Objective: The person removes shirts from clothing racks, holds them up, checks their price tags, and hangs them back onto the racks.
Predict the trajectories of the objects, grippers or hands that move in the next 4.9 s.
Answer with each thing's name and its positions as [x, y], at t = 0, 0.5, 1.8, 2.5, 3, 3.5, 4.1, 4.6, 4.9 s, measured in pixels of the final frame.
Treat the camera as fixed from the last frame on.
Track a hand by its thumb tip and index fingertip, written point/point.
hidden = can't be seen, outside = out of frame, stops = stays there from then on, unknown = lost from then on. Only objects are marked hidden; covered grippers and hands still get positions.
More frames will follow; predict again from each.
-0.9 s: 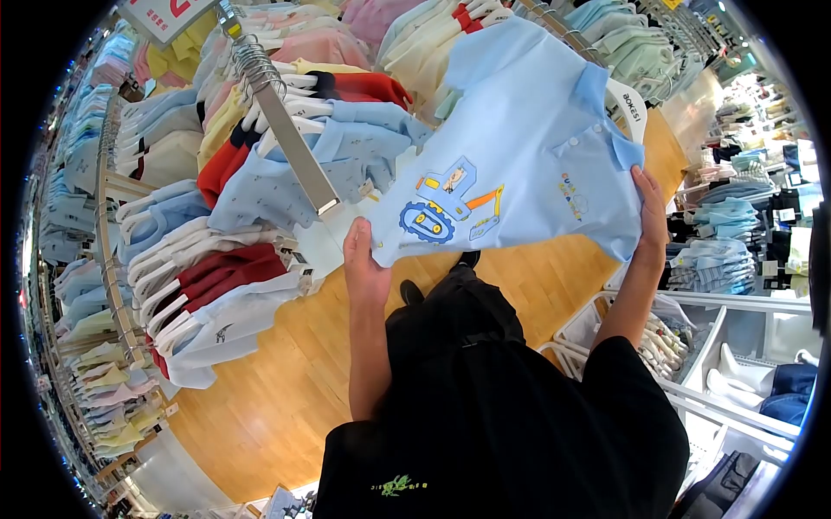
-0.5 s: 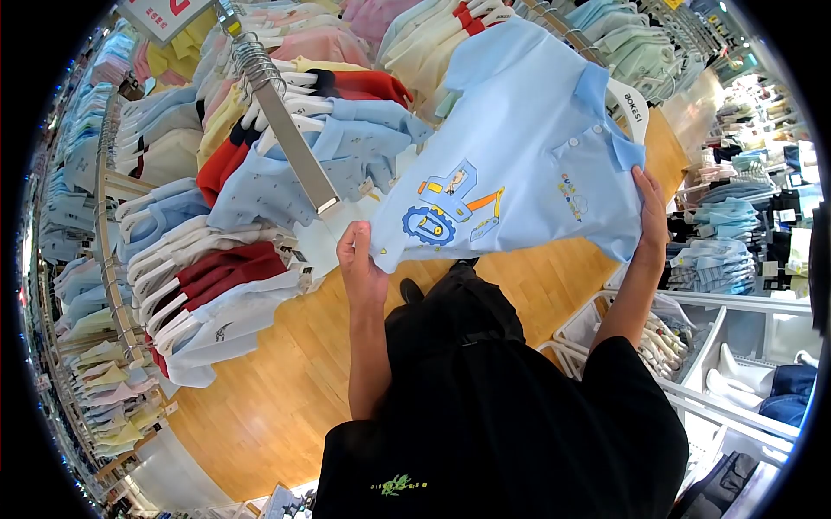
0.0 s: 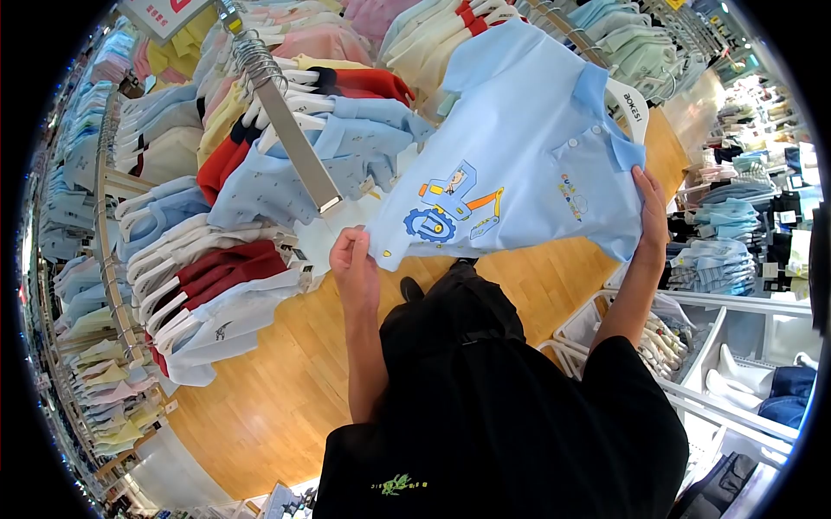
light blue polo shirt on a white hanger: [514, 158] [514, 153] [499, 256] [437, 228] [480, 213] [571, 231] [548, 224] [545, 223] [537, 220]
left hand: [362, 234]/[365, 242] [370, 235]/[368, 235] [412, 244]/[404, 244] [434, 249]/[420, 237] [491, 300]/[505, 268] [473, 264]/[471, 242] [443, 246]/[445, 229] [429, 243]/[436, 242] [404, 223]/[406, 218]
right hand: [635, 169]/[626, 164] [636, 167]/[631, 164] [557, 230]/[552, 232] [489, 194]/[486, 217] [544, 184]/[530, 195] [626, 193]/[613, 208] [640, 191]/[619, 194] [645, 188]/[629, 190] [646, 187]/[629, 190]

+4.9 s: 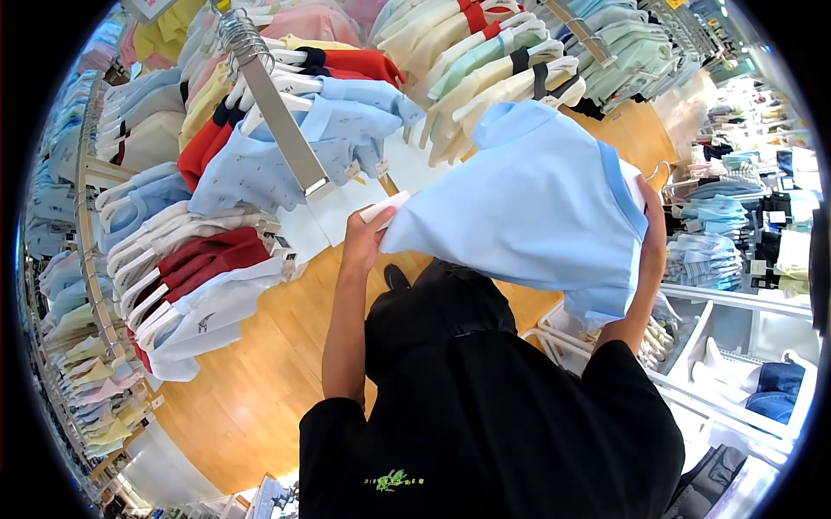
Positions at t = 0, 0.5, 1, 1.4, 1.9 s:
light blue polo shirt on a white hanger: [530, 208] [534, 201] [529, 210] [535, 209] [505, 207]
left hand: [392, 208]/[393, 203] [381, 202]/[383, 194] [356, 202]/[357, 207] [386, 191]/[378, 184] [412, 203]/[410, 194]
right hand: [641, 179]/[624, 181] [640, 167]/[620, 169] [625, 168]/[605, 170] [617, 174]/[603, 186] [587, 198]/[581, 214]

